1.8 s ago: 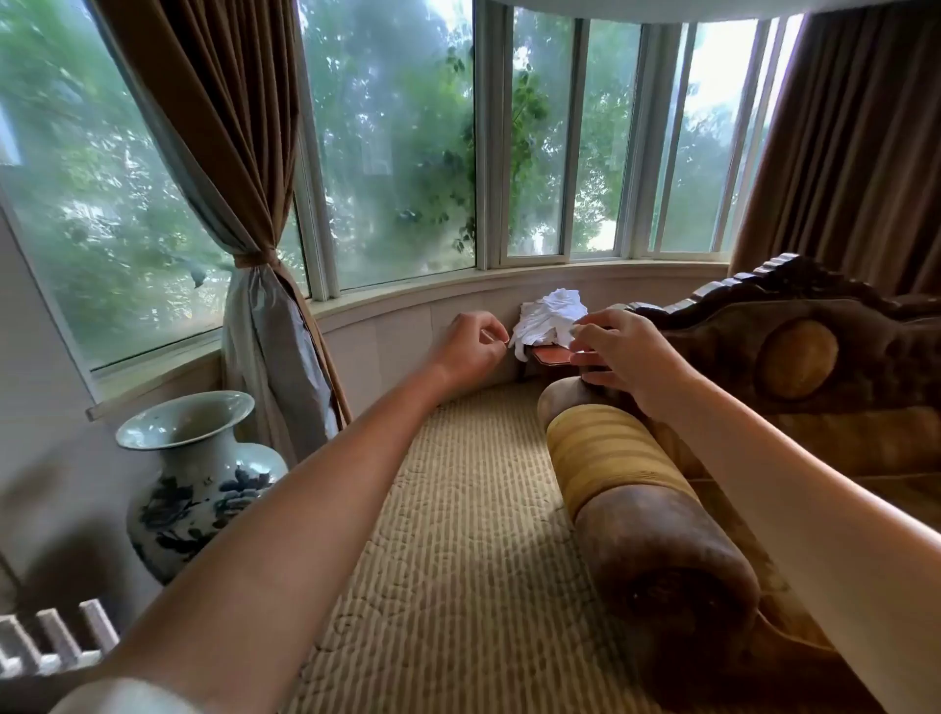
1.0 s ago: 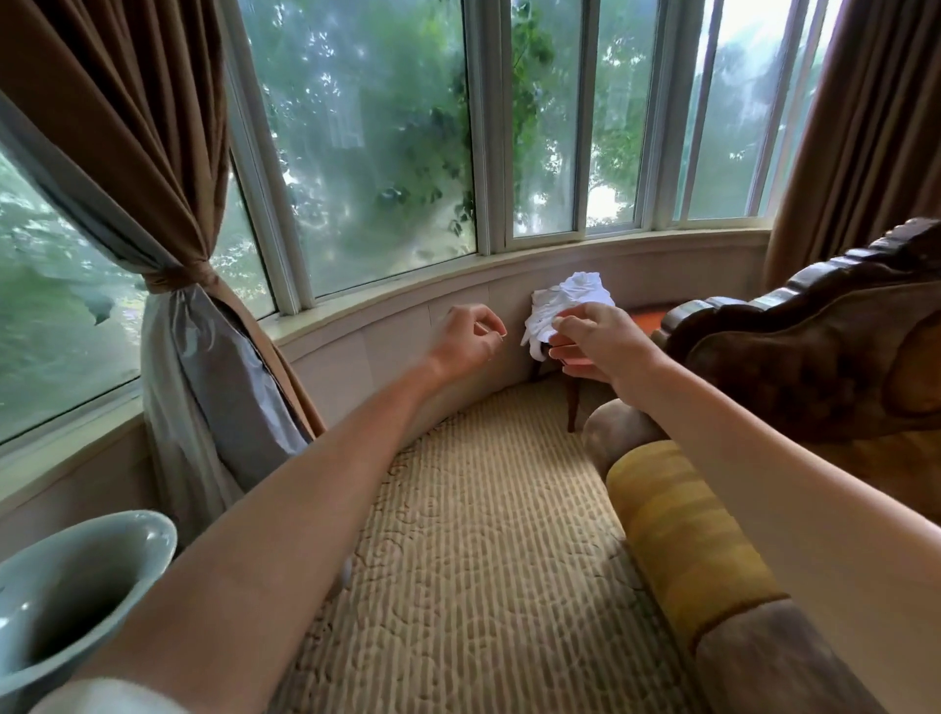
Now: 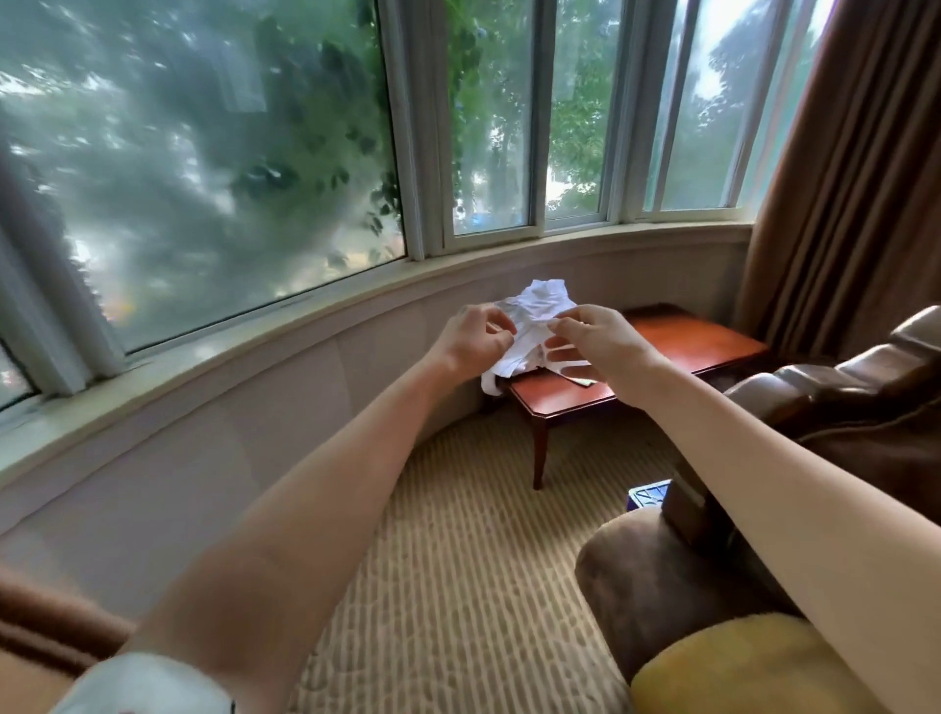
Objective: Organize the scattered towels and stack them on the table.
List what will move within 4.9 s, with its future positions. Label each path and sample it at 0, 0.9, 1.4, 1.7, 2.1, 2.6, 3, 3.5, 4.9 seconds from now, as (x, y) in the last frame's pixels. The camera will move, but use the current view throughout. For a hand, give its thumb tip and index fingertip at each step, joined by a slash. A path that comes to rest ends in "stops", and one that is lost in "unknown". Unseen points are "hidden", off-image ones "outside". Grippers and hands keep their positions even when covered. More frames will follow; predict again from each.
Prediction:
white towel bunch with red flower: (538, 321) (538, 321) (538, 321) (538, 321) (538, 321) (538, 321) (538, 321) (557, 308) (635, 294)
left hand: (501, 336)/(512, 336) (562, 257)/(568, 258) (597, 230)/(603, 230) (586, 232)/(591, 232) (562, 239)/(566, 240) (541, 251)/(544, 252) (555, 257)/(555, 258) (552, 269)/(537, 271) (632, 261)/(630, 264)
right hand: (551, 320)/(544, 327) (578, 241)/(574, 243) (609, 216)/(607, 217) (597, 220)/(595, 221) (571, 233)/(570, 237) (554, 248)/(553, 251) (563, 254)/(559, 255) (564, 266)/(560, 263) (639, 261)/(639, 269)

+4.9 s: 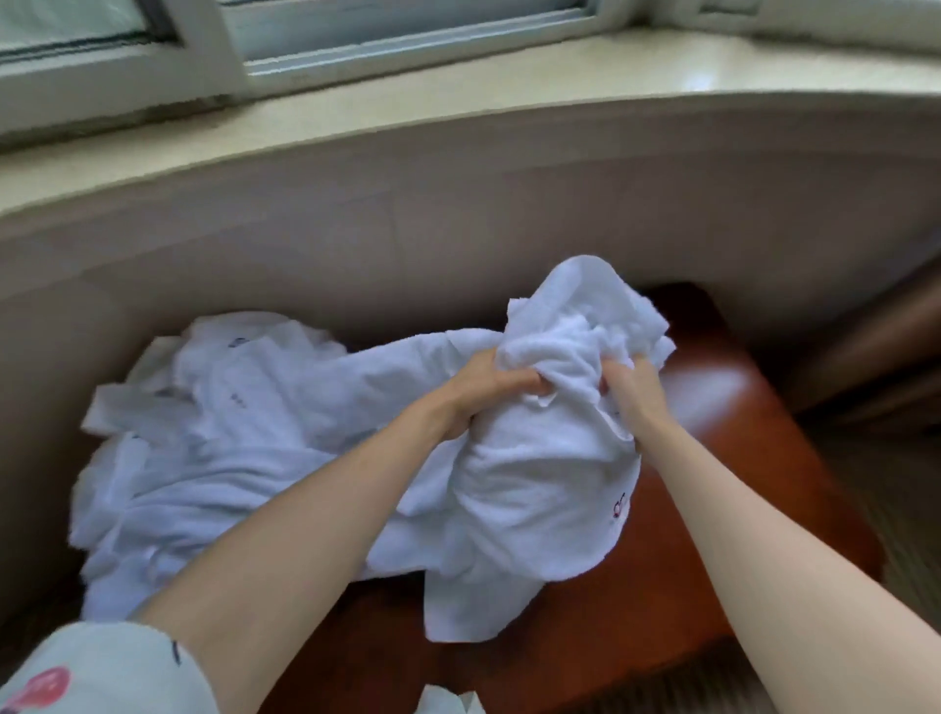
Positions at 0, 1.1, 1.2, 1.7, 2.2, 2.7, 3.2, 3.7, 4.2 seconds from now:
white towel bunch with red flower: (556, 434) (607, 423) (607, 423) (607, 423) (607, 423) (607, 423) (607, 423) hidden hidden
white towel bunch with purple flower: hidden (237, 424) (237, 424) (219, 453) (395, 472) (627, 386) (591, 409) stops
left hand: (541, 392)/(547, 371) (223, 419)/(197, 396) (210, 435)/(171, 404) (219, 489)/(207, 462) (376, 486)/(365, 468) (609, 376)/(605, 367) (399, 407)/(394, 394) outside (11, 625)/(13, 618)
right hand: (593, 358)/(589, 368) (292, 435)/(329, 387) (264, 447)/(302, 388) (254, 491)/(272, 468) (404, 473)/(425, 461) (626, 401)/(656, 360) (462, 399)/(455, 377) (13, 588)/(19, 563) (47, 602)/(67, 567)

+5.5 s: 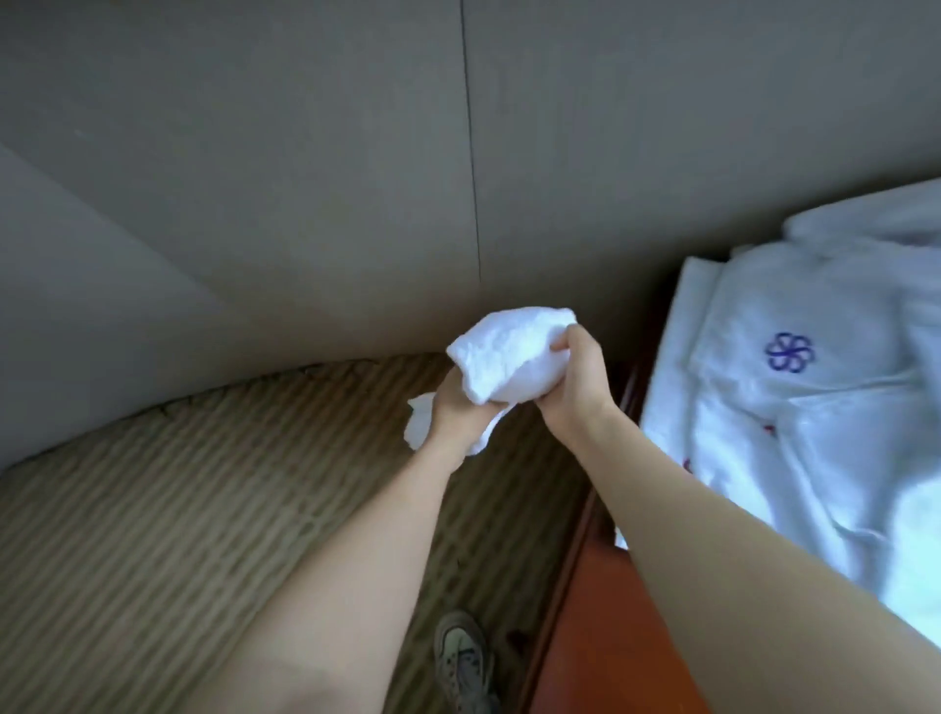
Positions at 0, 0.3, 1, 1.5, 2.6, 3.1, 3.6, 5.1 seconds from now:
small white towel: (503, 361) (637, 300) outside outside outside hidden hidden hidden
large bunch of fluffy white towels: (845, 397) (845, 397) (845, 397) (845, 397) outside hidden outside outside
left hand: (511, 406)/(481, 376) (688, 372)/(657, 335) unknown
right hand: (547, 333)/(517, 337) (786, 207)/(748, 225) unknown

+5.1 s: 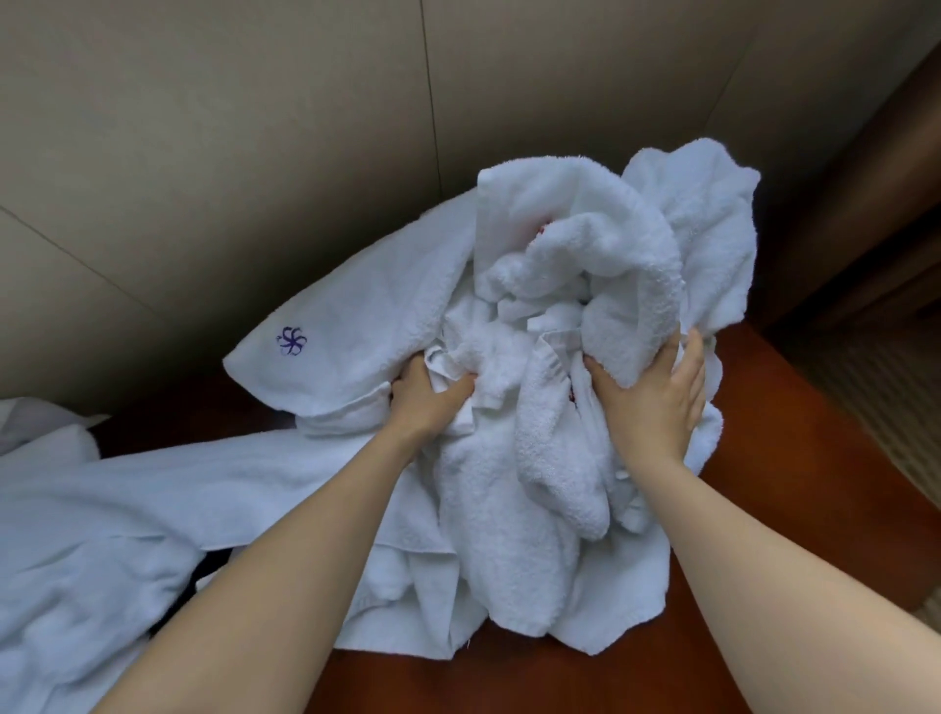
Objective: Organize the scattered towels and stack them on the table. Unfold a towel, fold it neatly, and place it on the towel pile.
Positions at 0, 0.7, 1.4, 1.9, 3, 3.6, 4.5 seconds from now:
large bunch of fluffy white towels: (551, 368) (127, 407) (127, 407) (127, 407) (127, 407) (127, 407) hidden
bunch of crumpled white towels: outside outside (47, 499) outside (379, 418) (250, 600) (370, 538)
left hand: (477, 370)/(434, 356) outside outside outside (357, 501)/(349, 419) outside/(125, 647) (256, 593)/(259, 557)
right hand: (587, 354)/(676, 318) (107, 633)/(110, 591) outside outside (406, 491)/(426, 404) (267, 686)/(271, 644) (245, 512)/(227, 486)

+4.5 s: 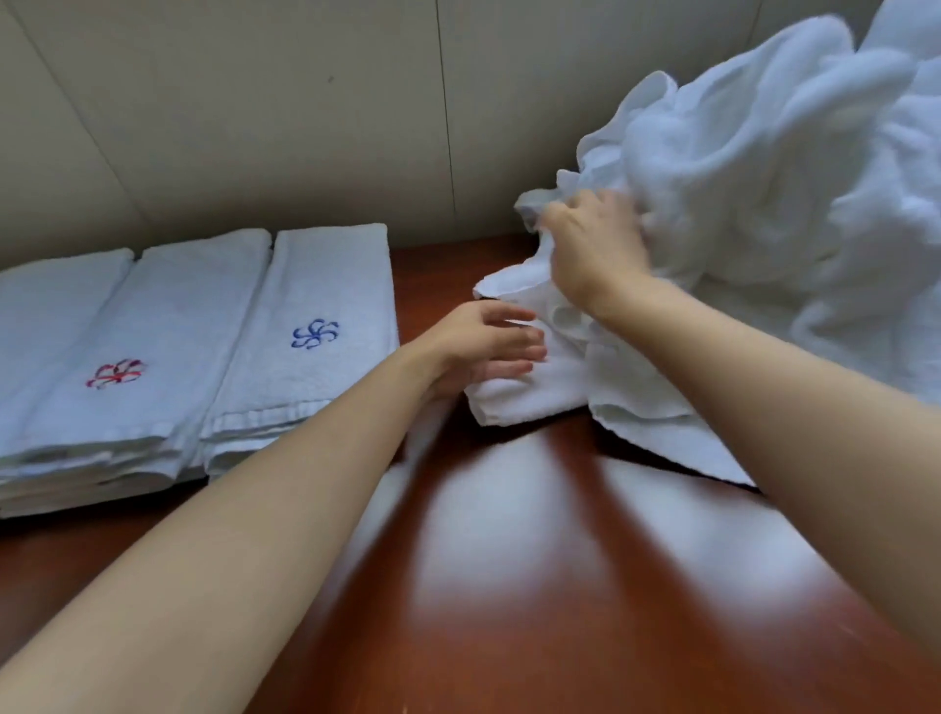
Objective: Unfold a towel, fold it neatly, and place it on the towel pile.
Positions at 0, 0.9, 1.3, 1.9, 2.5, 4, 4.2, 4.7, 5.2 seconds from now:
bunch of crumpled white towels: (735, 236) (639, 288) stops
white towel with blue flower: (532, 361) outside outside outside outside outside outside outside outside
left hand: (533, 343)/(536, 322) outside outside outside outside/(31, 653) outside outside outside outside
right hand: (571, 229)/(551, 216) outside/(136, 607) outside outside outside/(226, 639) outside outside outside outside

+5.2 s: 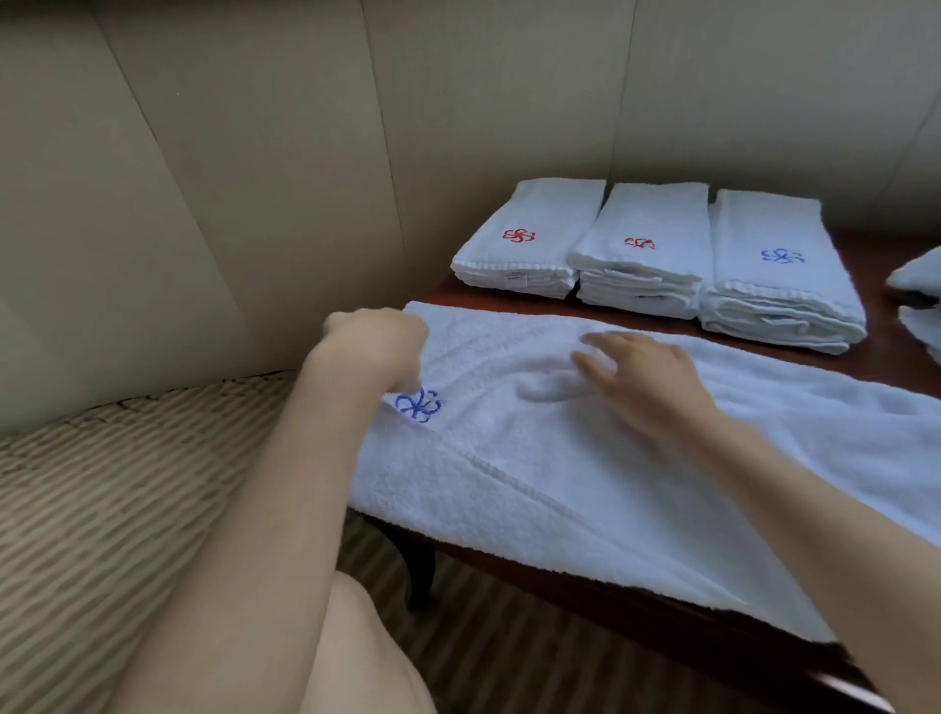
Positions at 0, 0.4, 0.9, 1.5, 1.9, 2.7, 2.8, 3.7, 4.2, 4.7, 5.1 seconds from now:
white towel with blue flower: (632, 464) (723, 510) (773, 549) (727, 514) (709, 507) (681, 455) (705, 449) (727, 513) (753, 519) (767, 528) (768, 530)
left hand: (405, 374)/(413, 342) (713, 430)/(718, 390) (763, 425)/(747, 378) (734, 382)/(729, 359) (654, 368)/(673, 344) (603, 309)/(597, 294) (592, 278)/(590, 269) (811, 465)/(846, 456) (808, 470)/(925, 509) (824, 475)/outside (830, 473)/outside
right hand: (578, 352)/(577, 335) (908, 450)/(921, 462) outside outside (838, 381)/(799, 351) (913, 359)/(907, 347) outside outside outside outside outside

